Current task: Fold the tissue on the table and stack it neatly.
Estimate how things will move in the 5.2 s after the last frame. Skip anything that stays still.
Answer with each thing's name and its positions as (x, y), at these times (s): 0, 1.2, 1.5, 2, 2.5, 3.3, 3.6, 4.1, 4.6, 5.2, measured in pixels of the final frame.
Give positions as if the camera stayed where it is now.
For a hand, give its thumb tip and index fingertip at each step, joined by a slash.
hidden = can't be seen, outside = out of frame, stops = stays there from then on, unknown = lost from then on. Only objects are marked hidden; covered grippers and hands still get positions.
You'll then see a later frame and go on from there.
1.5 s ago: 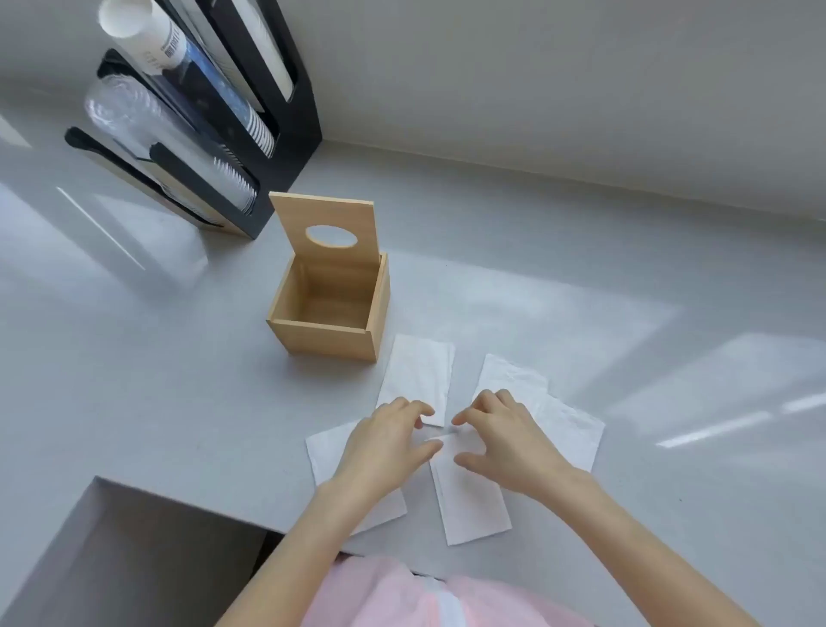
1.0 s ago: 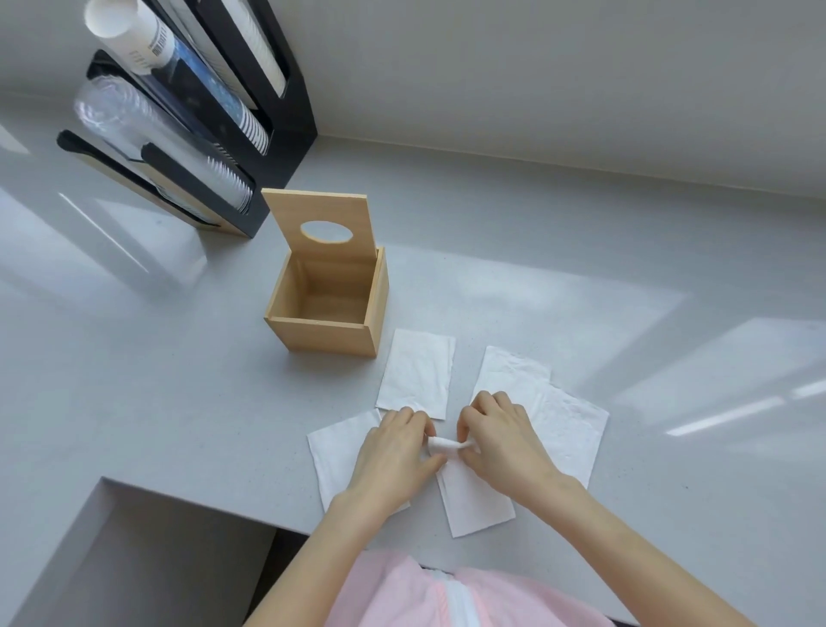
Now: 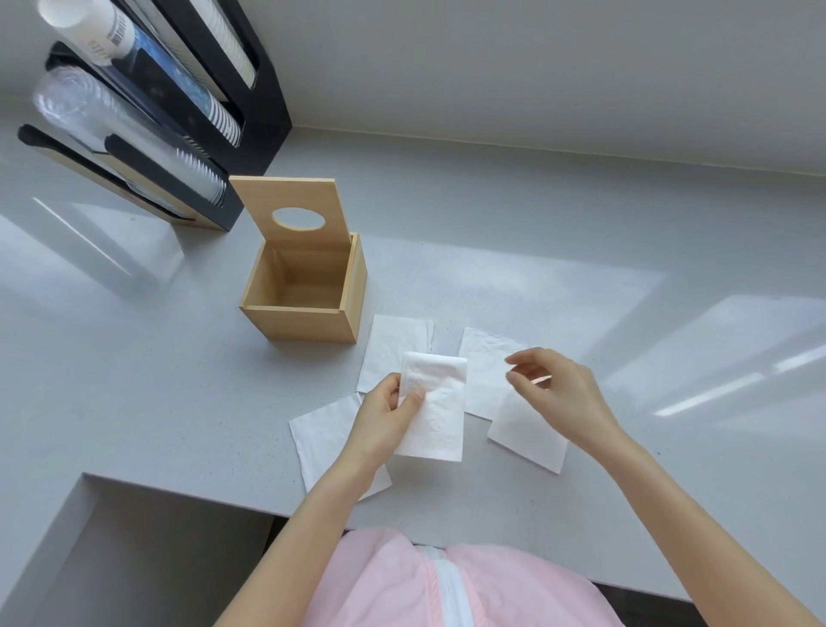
white folded tissue: (432, 406) (426, 398) (409, 395) hidden hidden hidden hidden hidden hidden hidden
white folded tissue: (530, 427) (516, 407) (461, 410) (446, 407) (430, 407) (429, 412) (428, 411) (419, 423) (397, 417) hidden
white folded tissue: (490, 372) (490, 372) (490, 372) (490, 372) (490, 372) (487, 376) (499, 350) (477, 362) (438, 412) (427, 412)
left hand: (421, 384)/(430, 383) (408, 375)/(425, 379) (417, 372)/(435, 385) (423, 376)/(439, 381) (411, 385)/(426, 379) (406, 388)/(424, 385) (405, 390)/(423, 384) (412, 393)/(426, 383) (404, 380)/(434, 383) (408, 391)/(421, 381)
right hand: (512, 374)/(511, 357) (531, 373)/(517, 363) (470, 371)/(460, 357) (456, 369)/(448, 355) (501, 348)/(504, 333) (505, 374)/(507, 365) (517, 346)/(512, 342) (494, 330)/(470, 319) (454, 382)/(446, 382) (445, 380)/(439, 381)

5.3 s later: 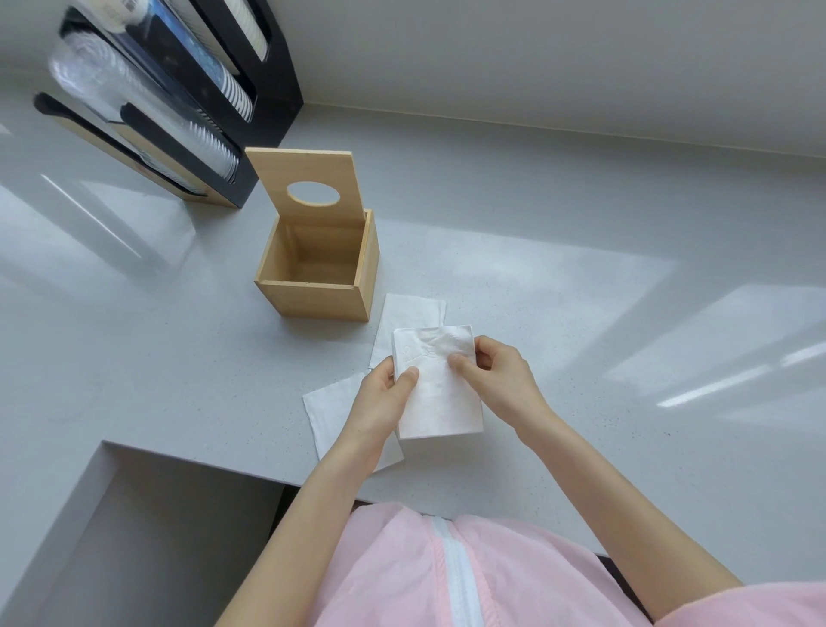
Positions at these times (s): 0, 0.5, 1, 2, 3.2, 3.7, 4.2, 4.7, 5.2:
white folded tissue: (438, 381) (302, 346) (194, 350) (126, 391) hidden hidden hidden hidden hidden
white folded tissue: (405, 322) (405, 322) (384, 330) (277, 370) (243, 381) (235, 383) (204, 385) hidden hidden
white folded tissue: (341, 421) (341, 421) (341, 421) (341, 421) (352, 430) (342, 405) (251, 365) (278, 383) (280, 386)
left hand: (415, 366)/(430, 357) (336, 352)/(357, 341) (297, 357)/(318, 346) (289, 355)/(313, 358) (252, 370)/(270, 365) (246, 371)/(263, 367) (254, 367)/(276, 363) (245, 364)/(278, 367) (266, 375)/(281, 366)
right hand: (454, 353)/(448, 358) (425, 337)/(446, 327) (424, 343)/(430, 345) (326, 389)/(326, 374) (365, 400)/(376, 379) (362, 384)/(364, 376) (279, 335)/(271, 330) (301, 354)/(301, 353) (310, 358)/(311, 356)

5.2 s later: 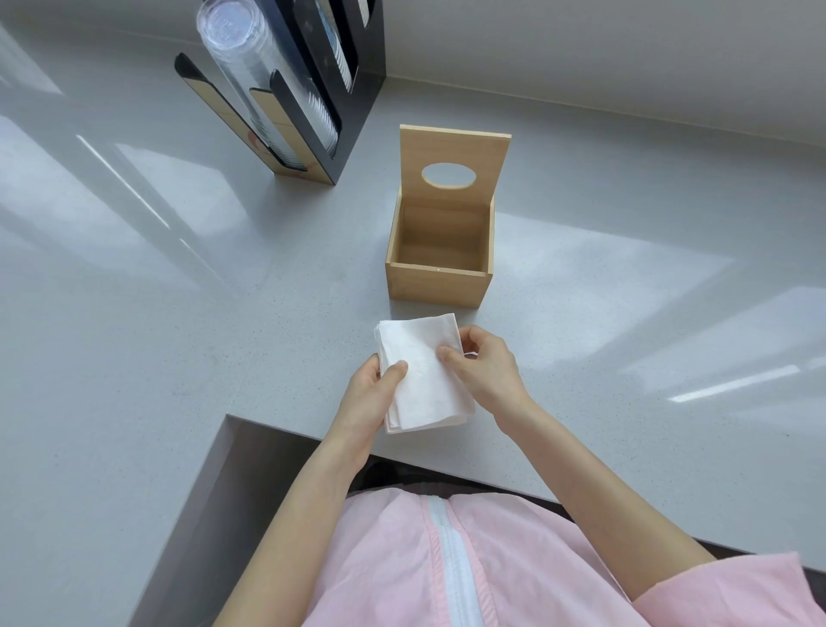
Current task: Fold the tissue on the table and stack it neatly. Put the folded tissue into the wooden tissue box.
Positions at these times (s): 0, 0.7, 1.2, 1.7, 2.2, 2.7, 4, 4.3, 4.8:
white folded tissue: (425, 371) (412, 324) (430, 285) (443, 231) (442, 246) (447, 256) (445, 253) (435, 250) (435, 250)
left hand: (404, 359)/(416, 350) (397, 318)/(408, 299) (389, 264)/(394, 256) (399, 217)/(394, 207) (404, 230)/(416, 211) (408, 244)/(423, 234) (426, 237)/(416, 256) (403, 258)/(408, 229) (385, 320)/(382, 268)
right hand: (443, 344)/(440, 342) (443, 326)/(448, 322) (467, 298)/(461, 289) (484, 220)/(498, 205) (481, 226)/(469, 211) (472, 238)/(463, 238) (465, 240)/(452, 242) (454, 279)/(459, 231) (437, 338)/(461, 280)

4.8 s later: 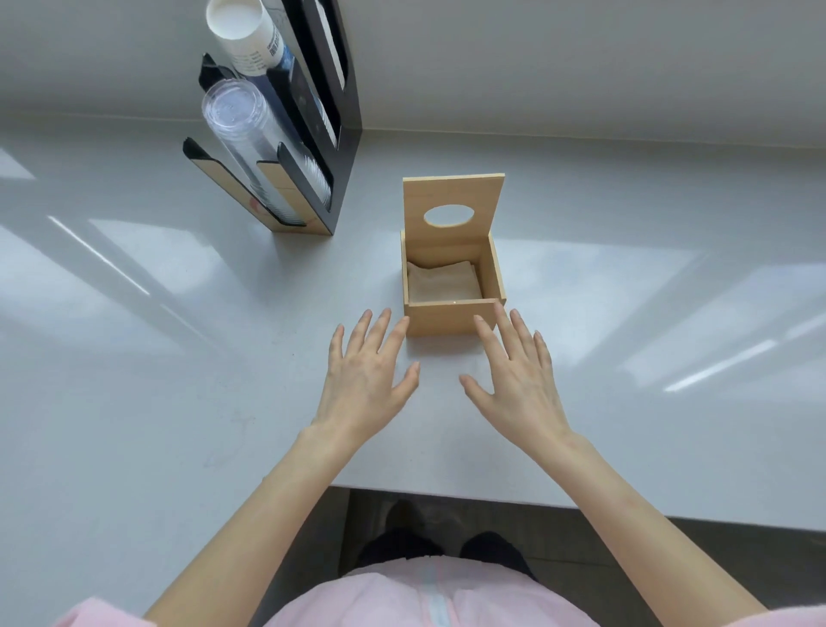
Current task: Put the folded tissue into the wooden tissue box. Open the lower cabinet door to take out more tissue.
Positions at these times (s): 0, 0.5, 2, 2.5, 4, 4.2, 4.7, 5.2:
white cabinet door: hidden (447, 534) (447, 534) (447, 534) (368, 609) (348, 624) (311, 615) (312, 606)
left hand: (413, 358)/(401, 309) (434, 456)/(407, 395) (471, 602)/(446, 534) (464, 529)/(451, 481) outside outside outside outside
right hand: (464, 369)/(478, 309) (494, 464)/(500, 393) (522, 611)/(516, 541) (524, 537)/(523, 486) outside outside outside outside

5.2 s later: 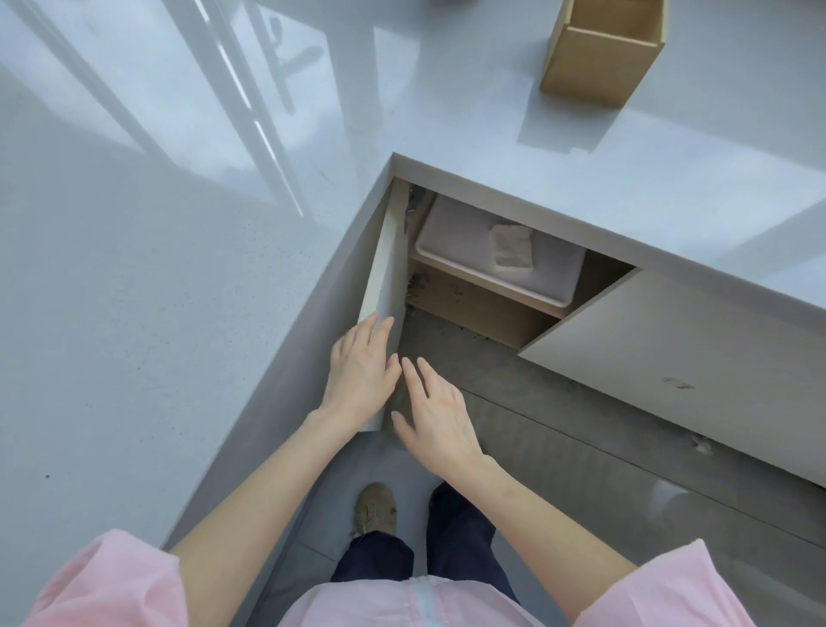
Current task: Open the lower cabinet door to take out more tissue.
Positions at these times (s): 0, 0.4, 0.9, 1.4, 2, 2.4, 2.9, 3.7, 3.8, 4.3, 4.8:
white cabinet door: (383, 304) (348, 307) stops
stack of white tissues: (512, 246) (512, 246) (512, 246) (512, 246) (512, 246) (508, 246) (512, 254) (505, 298) (504, 306) (498, 294) (494, 250)
left hand: (391, 349)/(385, 312) (462, 317)/(450, 275) (478, 296)/(463, 259) (468, 286)/(458, 255) (482, 258)/(472, 241) (496, 246)/(490, 246) (496, 261)/(491, 250) (493, 291)/(492, 289) (493, 297)/(490, 295) (488, 286)/(480, 273) (471, 237)/(471, 229)
right hand: (396, 407)/(405, 354) (484, 356)/(498, 306) (506, 322)/(520, 282) (502, 305)/(517, 271) (509, 266)/(524, 246) (512, 246)/(529, 243) (507, 262)/(514, 256) (504, 304)/(507, 293) (506, 303)/(510, 297) (510, 295)/(497, 298) (503, 282)/(504, 263)

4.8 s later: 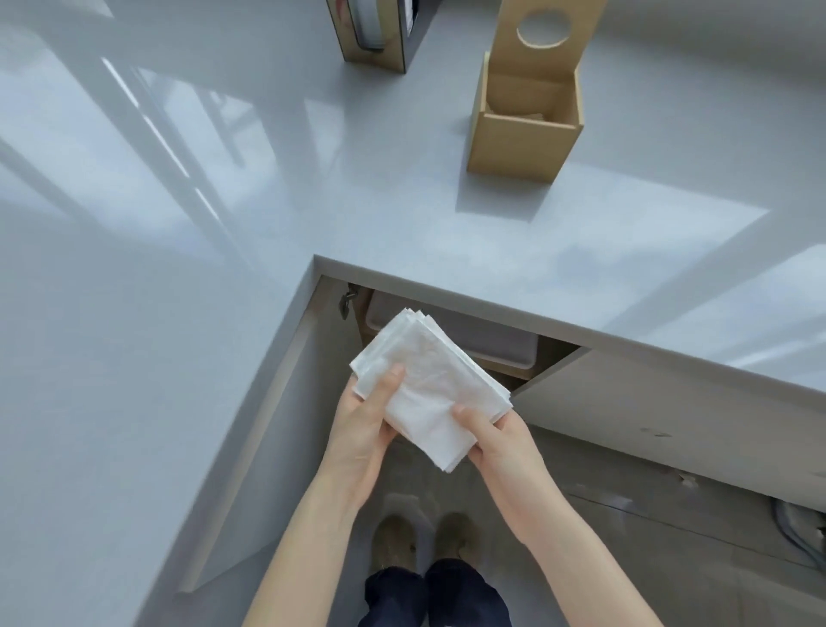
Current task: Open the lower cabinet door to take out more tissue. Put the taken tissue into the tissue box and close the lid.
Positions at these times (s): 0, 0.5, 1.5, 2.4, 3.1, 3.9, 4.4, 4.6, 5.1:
stack of white tissues: (431, 388) (467, 353) (567, 88) (565, 53) (539, 77) (535, 92) (527, 100) (527, 99) (534, 62)
left hand: (406, 364)/(408, 342) (443, 319)/(429, 300) (522, 91)/(517, 97) (526, 53)/(510, 46) (504, 79)/(490, 73) (497, 108)/(495, 115) (512, 105)/(488, 137) (511, 102)/(493, 134) outside
right hand: (451, 403)/(450, 378) (498, 339)/(500, 303) (588, 107)/(579, 99) (598, 64)/(598, 56) (574, 78)/(568, 81) (559, 91)/(546, 102) (538, 126)/(532, 142) (533, 119)/(528, 136) outside

